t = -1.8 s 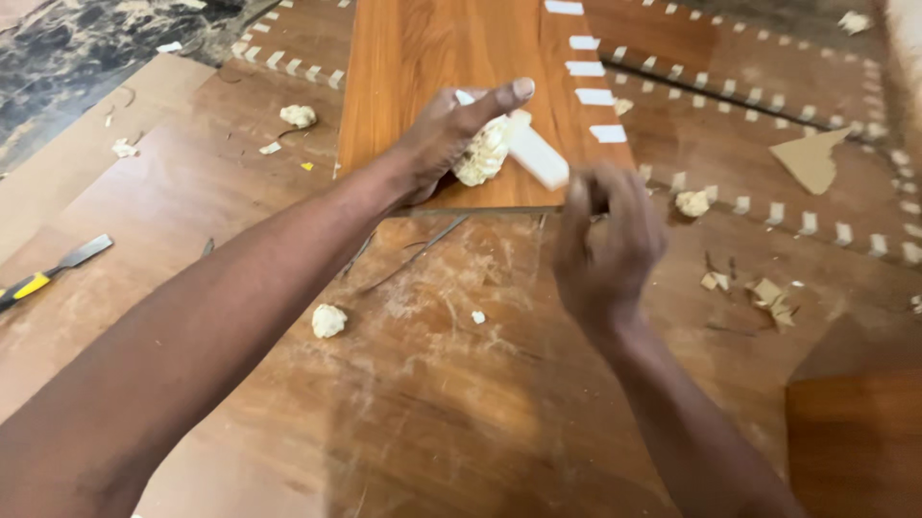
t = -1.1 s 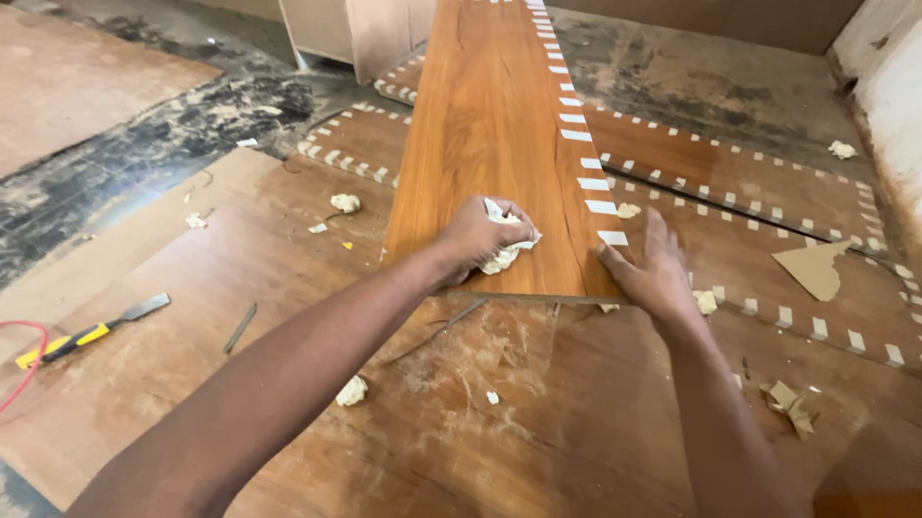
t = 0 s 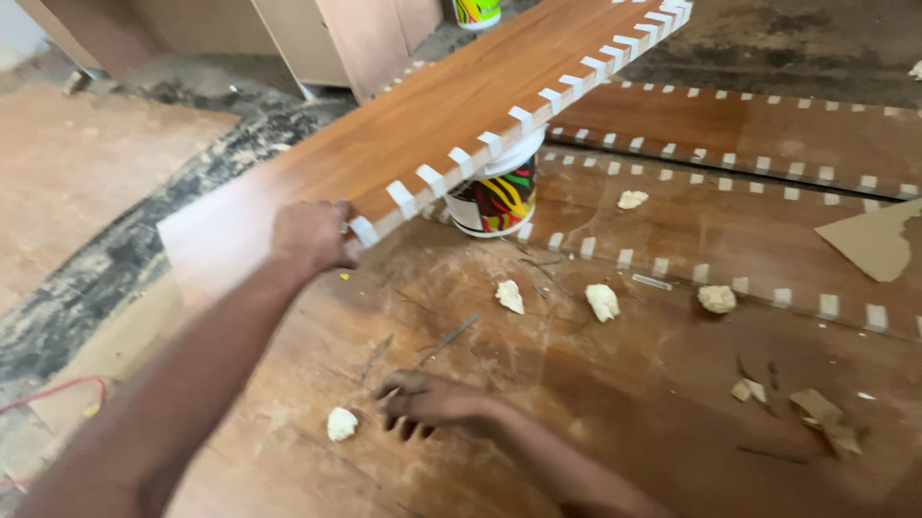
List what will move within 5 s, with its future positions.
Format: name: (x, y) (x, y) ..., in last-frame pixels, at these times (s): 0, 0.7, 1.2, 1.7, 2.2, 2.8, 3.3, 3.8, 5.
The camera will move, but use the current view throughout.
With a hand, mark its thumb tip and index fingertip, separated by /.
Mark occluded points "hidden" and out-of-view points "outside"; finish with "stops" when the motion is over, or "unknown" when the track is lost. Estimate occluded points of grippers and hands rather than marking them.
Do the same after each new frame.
long wooden board with taped edges: (454, 115) (447, 129) (447, 108) (459, 103) (462, 107) (470, 106) (462, 109) (462, 117) (435, 108)
crumpled wad of masking tape: hidden hidden hidden (366, 163) (433, 191) (452, 175) (451, 177) (445, 177) (380, 194)
left hand: (354, 268)/(347, 219) (304, 234)/(300, 195) (289, 179)/(281, 165) (334, 129)/(361, 153) (414, 136)/(426, 173) (441, 139)/(445, 150) (435, 140)/(442, 150) (438, 146)/(438, 148) (374, 159)/(369, 151)
right hand: (382, 404)/(379, 396) (501, 273)/(502, 273) (641, 165)/(644, 170) (533, 128)/(535, 162) (499, 132)/(505, 142) (494, 136)/(500, 140) (491, 133)/(501, 143) (494, 140)/(499, 142) (425, 152)/(435, 125)

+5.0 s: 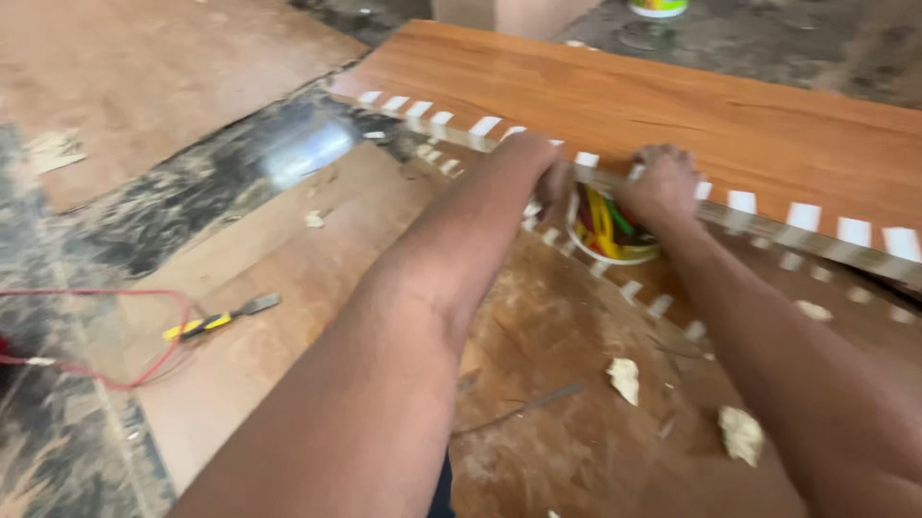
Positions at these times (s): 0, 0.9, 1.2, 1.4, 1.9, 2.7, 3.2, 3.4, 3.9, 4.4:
long wooden board with taped edges: (648, 127) (556, 91) (574, 95) (568, 90) (568, 82) (574, 86) (580, 88) (581, 86) (574, 85) (555, 73)
crumpled wad of masking tape: (532, 210) hidden hidden hidden (366, 78) (344, 125) (350, 116) (352, 112) (359, 101) (388, 50)
left hand: (540, 167)/(532, 153) (348, 120)/(353, 90) (359, 109)/(367, 83) (361, 103)/(372, 83) (360, 91)/(371, 82) (351, 110)/(351, 118) (378, 137)/(377, 124) (402, 158)/(391, 164) (360, 116)/(355, 107) (391, 63)/(388, 51)
right hand: (608, 177)/(630, 144) (578, 193)/(597, 138) (571, 185)/(593, 136) (554, 179)/(586, 123) (546, 171)/(572, 107) (560, 175)/(581, 111) (566, 178)/(588, 116) (567, 177)/(588, 116) (552, 169)/(581, 107) (462, 149)/(476, 96)

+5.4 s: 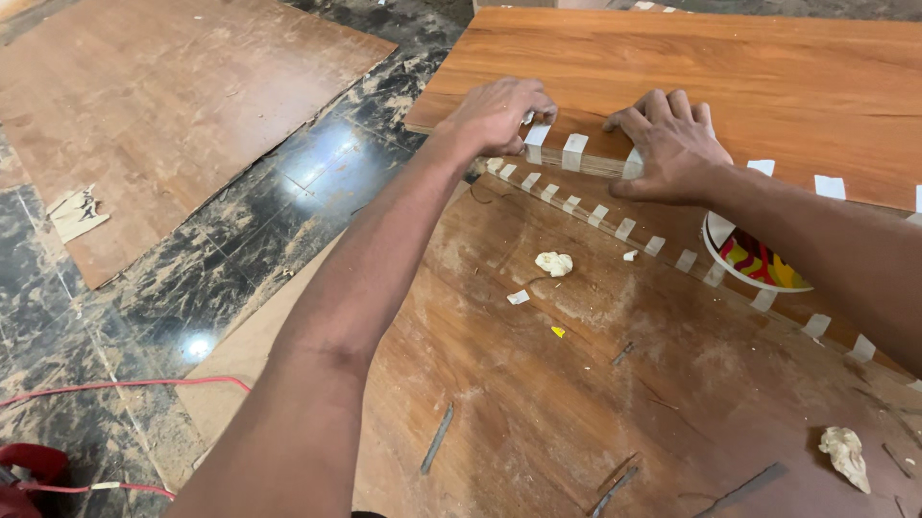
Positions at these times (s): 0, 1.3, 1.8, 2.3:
left hand: (523, 142)/(548, 121) (524, 146)/(536, 133) (531, 132)/(541, 126) (539, 133)/(524, 138)

